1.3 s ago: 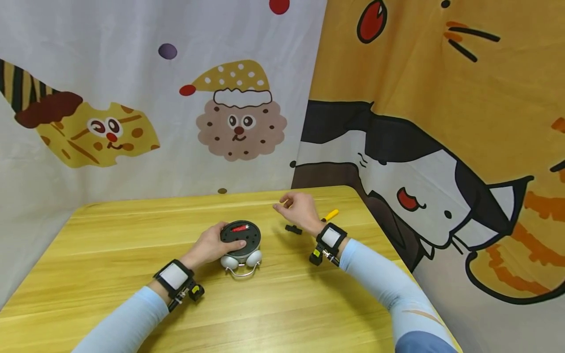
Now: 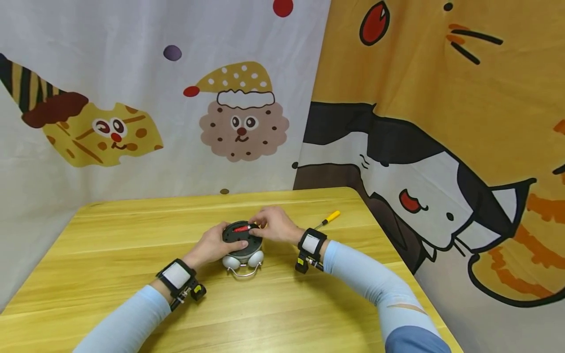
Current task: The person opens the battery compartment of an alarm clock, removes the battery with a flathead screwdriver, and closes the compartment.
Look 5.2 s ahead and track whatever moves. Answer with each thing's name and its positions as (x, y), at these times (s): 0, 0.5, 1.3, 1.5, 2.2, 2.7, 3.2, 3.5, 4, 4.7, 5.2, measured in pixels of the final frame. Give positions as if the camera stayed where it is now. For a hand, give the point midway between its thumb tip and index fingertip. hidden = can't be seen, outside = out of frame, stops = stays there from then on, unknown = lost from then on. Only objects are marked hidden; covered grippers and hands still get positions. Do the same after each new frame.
red battery: (242, 228) (242, 229) (241, 227) (241, 227) (245, 224) (254, 217) (272, 212) (284, 210) (301, 211) (308, 214) (311, 213)
right hand: (251, 229) (249, 229) (247, 226) (244, 226) (249, 223) (259, 216) (277, 211) (289, 210) (306, 210) (313, 213) (318, 216)

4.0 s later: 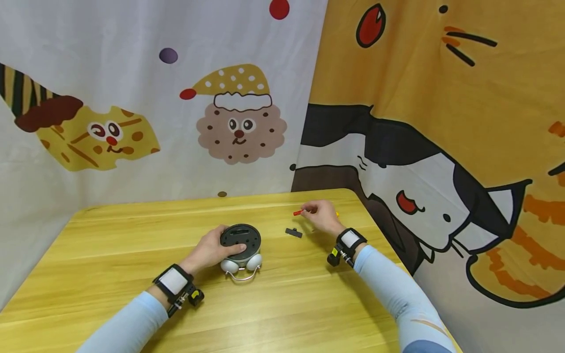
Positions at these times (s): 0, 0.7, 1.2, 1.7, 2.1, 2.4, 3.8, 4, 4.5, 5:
red battery: (299, 213) (306, 216) (310, 215) (311, 215) (311, 216) (311, 216) hidden hidden hidden hidden
right hand: (304, 211) (311, 215) (316, 218) (319, 218) (319, 218) (315, 214) (295, 234) (294, 234) (293, 234) (289, 232)

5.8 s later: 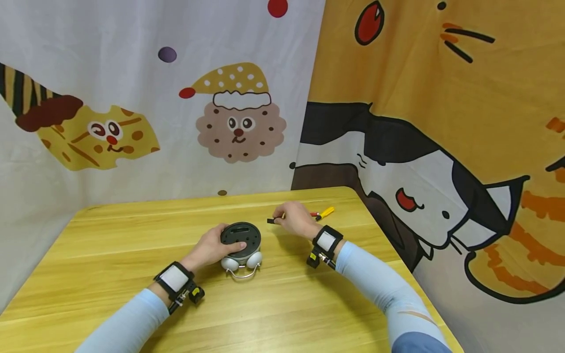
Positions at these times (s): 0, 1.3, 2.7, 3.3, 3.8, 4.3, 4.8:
black battery compartment cover: (272, 221) (239, 226) (235, 228) (236, 228) stops
right hand: (275, 221) (243, 224) (238, 227) (239, 228) (239, 229) (239, 234) (250, 236)

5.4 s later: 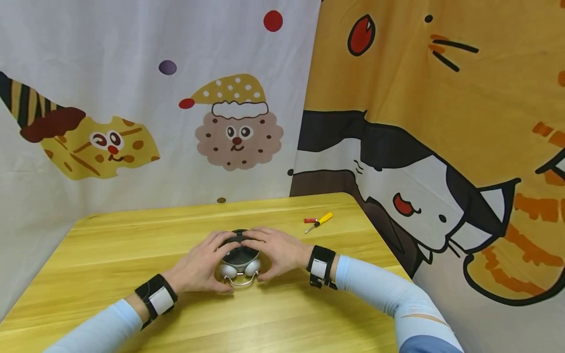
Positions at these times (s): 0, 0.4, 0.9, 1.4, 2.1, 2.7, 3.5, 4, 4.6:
left hand: (239, 269) (236, 272) (236, 269) (237, 269) (236, 263) (237, 254) (233, 249) stops
right hand: (252, 263) (252, 267) (251, 266) (250, 265) (250, 258) (250, 256) (251, 250) (255, 246) (255, 245)

